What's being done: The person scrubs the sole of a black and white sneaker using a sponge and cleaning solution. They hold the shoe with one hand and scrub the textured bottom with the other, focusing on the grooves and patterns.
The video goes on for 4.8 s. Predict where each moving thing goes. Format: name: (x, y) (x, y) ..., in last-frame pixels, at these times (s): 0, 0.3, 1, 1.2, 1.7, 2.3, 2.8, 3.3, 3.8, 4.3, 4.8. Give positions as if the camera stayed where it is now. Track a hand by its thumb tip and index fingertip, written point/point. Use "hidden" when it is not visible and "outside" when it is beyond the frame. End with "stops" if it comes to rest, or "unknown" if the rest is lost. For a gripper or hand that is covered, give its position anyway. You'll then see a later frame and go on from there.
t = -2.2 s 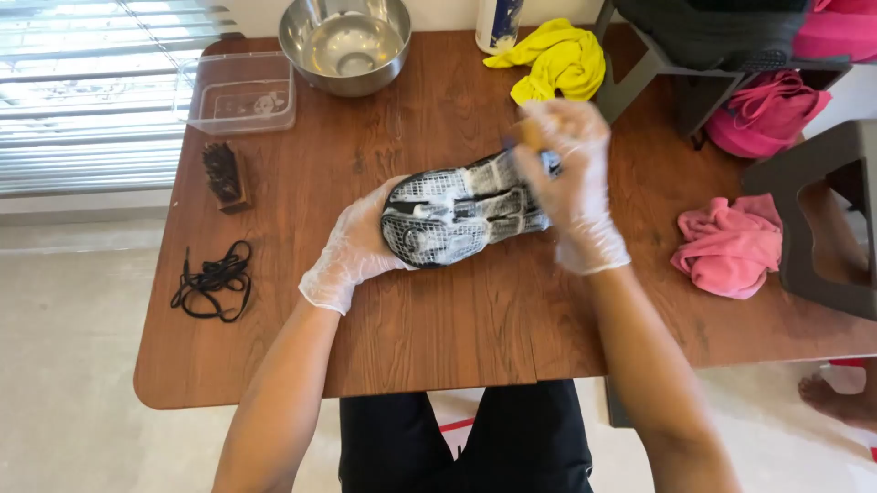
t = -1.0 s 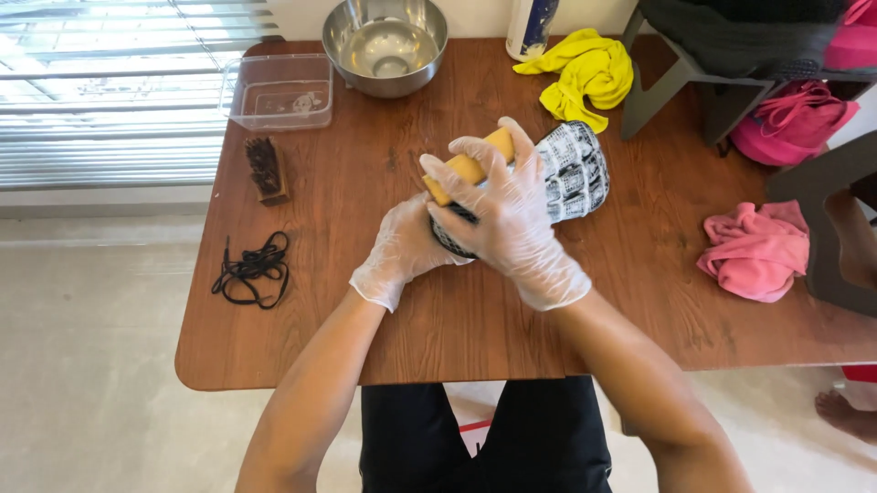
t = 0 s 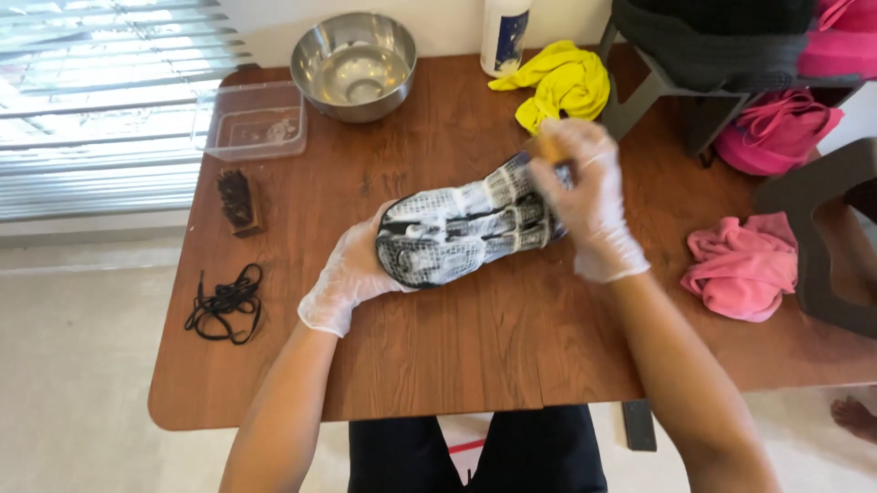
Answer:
wooden scrub brush with blue bristles: (552, 148) (516, 183) (581, 145) (573, 147) (572, 146) (578, 145) (559, 150) (563, 155) (549, 157) (544, 162) (568, 151)
left hand: (427, 300)/(417, 209) (419, 291)/(413, 208) (405, 300)/(409, 210) (407, 301)/(410, 208) (412, 302)/(416, 204) (415, 304)/(418, 203) (414, 304)/(417, 201) (411, 303)/(415, 196) (392, 313)/(407, 199) (397, 311)/(411, 201) (400, 310)/(413, 204)
right hand: (528, 163)/(547, 123) (487, 201)/(501, 154) (563, 149)/(588, 124) (556, 152)/(573, 126) (564, 149)/(579, 123) (563, 151)/(598, 131) (533, 163)/(583, 114) (535, 169)/(563, 131) (529, 171)/(549, 131) (523, 183)/(541, 138) (540, 167)/(566, 131)

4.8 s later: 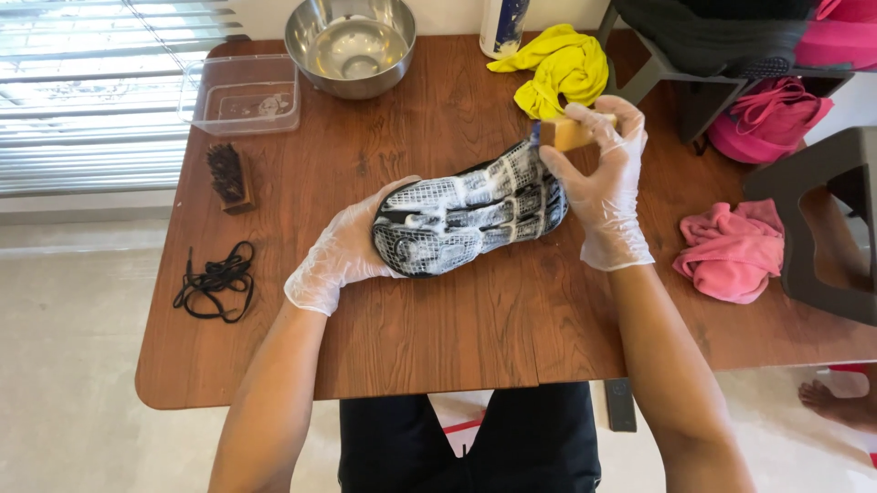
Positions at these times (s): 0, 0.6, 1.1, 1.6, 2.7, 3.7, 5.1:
wooden scrub brush with blue bristles: (570, 133) (568, 141) (565, 149) (565, 143) (529, 158) (583, 127) (569, 128)
left hand: (400, 289)/(413, 183) (405, 289)/(417, 185) (410, 288)/(420, 187) (416, 285)/(426, 188) (425, 286)/(430, 190) (431, 279)/(430, 191) (438, 275)/(428, 194)
right hand: (542, 148)/(569, 112) (545, 156)/(565, 118) (543, 167)/(563, 133) (541, 159)/(578, 141) (510, 180)/(535, 132) (576, 128)/(609, 107) (556, 140)/(574, 105)

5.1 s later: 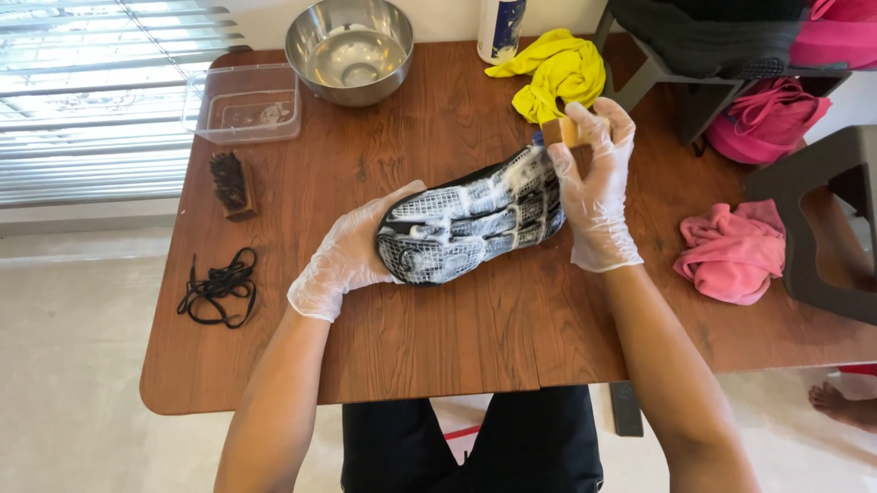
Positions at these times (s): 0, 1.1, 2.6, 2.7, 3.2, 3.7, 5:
wooden scrub brush with blue bristles: (567, 130) (553, 141) (521, 165) (536, 153) (543, 167) (558, 168) (582, 137)
left hand: (437, 277)/(427, 197) (419, 286)/(421, 185) (424, 278)/(421, 182) (423, 278)/(420, 182) (421, 277)/(424, 185) (418, 278)/(424, 188) (411, 272)/(421, 188)
right hand: (554, 142)/(572, 107) (535, 165)/(551, 117) (498, 209)/(505, 151) (510, 189)/(522, 138) (521, 188)/(535, 144) (532, 193)/(552, 151) (548, 151)/(586, 123)

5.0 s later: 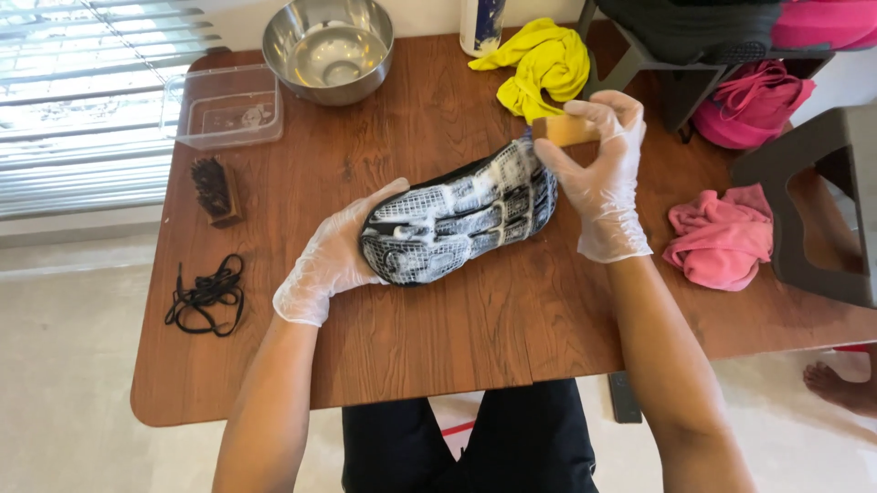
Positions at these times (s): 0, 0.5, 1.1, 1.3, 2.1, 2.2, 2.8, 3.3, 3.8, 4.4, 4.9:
wooden scrub brush with blue bristles: (565, 130) (567, 129) (549, 135) (564, 127) (482, 185) (505, 170) (561, 134) (575, 132) (584, 136) (579, 136) (572, 131)
left hand: (399, 273)/(405, 188) (405, 265)/(403, 197) (388, 177)/(393, 188) (396, 185)/(400, 190) (398, 257)/(394, 179) (399, 250)/(394, 178) (398, 226)/(400, 186) (393, 177)/(400, 186) (393, 172)/(402, 180) (387, 189)/(398, 180) (384, 217)/(400, 182)
right hand: (531, 145)/(568, 115) (545, 136)/(567, 113) (525, 148)/(552, 115) (538, 140)/(571, 109) (448, 218)/(471, 166) (476, 191)/(501, 147) (544, 141)/(566, 116) (572, 117)/(585, 114) (559, 141)/(590, 129) (555, 139)/(583, 125) (548, 135)/(569, 120)

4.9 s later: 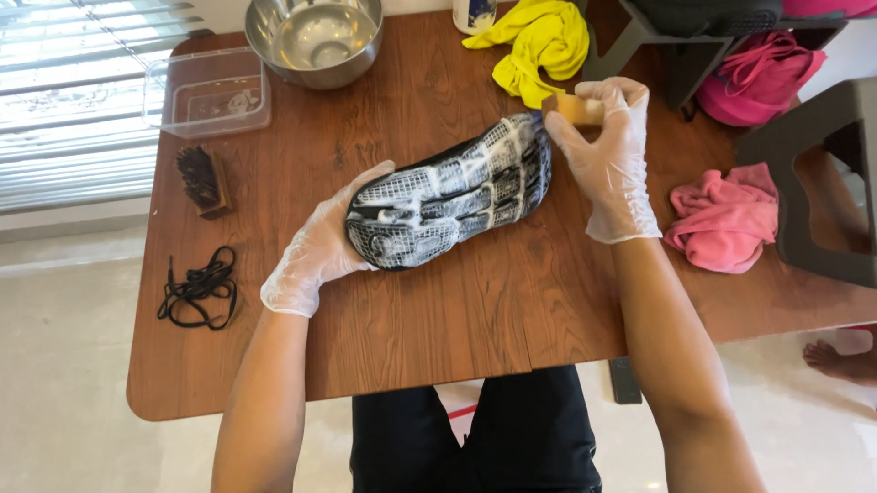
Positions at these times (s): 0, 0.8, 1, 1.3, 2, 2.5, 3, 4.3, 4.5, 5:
black sneaker with soapy sole: (449, 194) (450, 196) (452, 197) (449, 195) (449, 193) (446, 192) (441, 177) (439, 164) stops
wooden scrub brush with blue bristles: (573, 111) (583, 116) (583, 118) (562, 131) (572, 130) (578, 142) (578, 140) (576, 129) (570, 135) (577, 131)
left hand: (378, 205)/(394, 168) (392, 229)/(396, 172) (379, 202)/(394, 164) (387, 219)/(394, 163) (392, 269)/(385, 162) (384, 270)/(381, 160) (392, 250)/(364, 183) (399, 239)/(375, 175) stops
right hand: (548, 116)/(570, 99) (561, 126)/(582, 101) (560, 128)/(581, 103) (547, 149)/(566, 114) (547, 150)/(571, 117) (552, 158)/(566, 126) (553, 166)/(560, 133) (560, 169)/(581, 102) (554, 174)/(572, 105) (555, 169)/(581, 113)

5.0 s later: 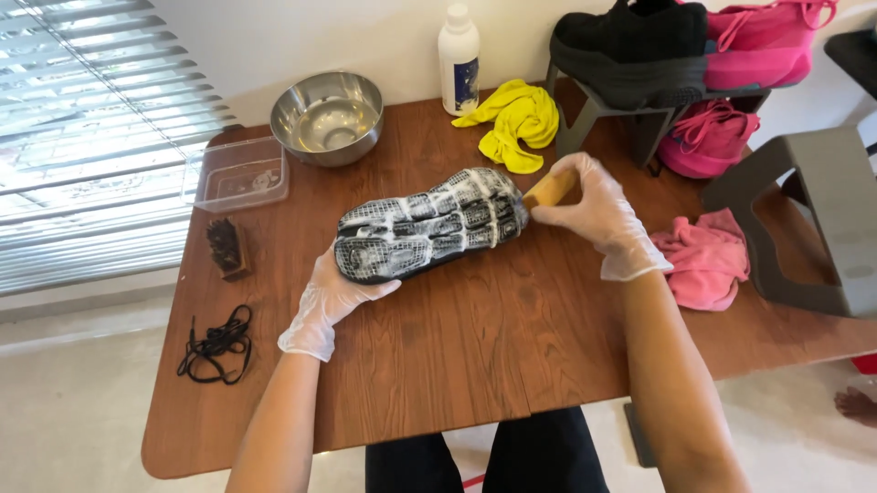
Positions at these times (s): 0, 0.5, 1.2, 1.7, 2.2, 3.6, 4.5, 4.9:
black sneaker with soapy sole: (430, 226) (430, 222) (454, 225) (458, 222) (462, 222) (427, 231) (445, 223) (446, 223)
wooden scrub brush with blue bristles: (550, 188) (540, 187) (498, 202) (439, 241) (430, 243) (415, 224) (398, 269) (394, 244)
left hand: (403, 288)/(378, 233) (411, 287)/(382, 236) (452, 291)/(414, 242) (451, 291)/(405, 248) (454, 294)/(409, 245) (425, 285)/(386, 233) (427, 287)/(396, 243) (438, 294)/(403, 253)
right hand: (534, 221)/(552, 173) (523, 222)/(549, 182) (479, 227)/(501, 183) (425, 257)/(440, 207) (412, 270)/(421, 214) (418, 236)/(409, 221) (411, 273)/(408, 258) (388, 274)/(385, 234)

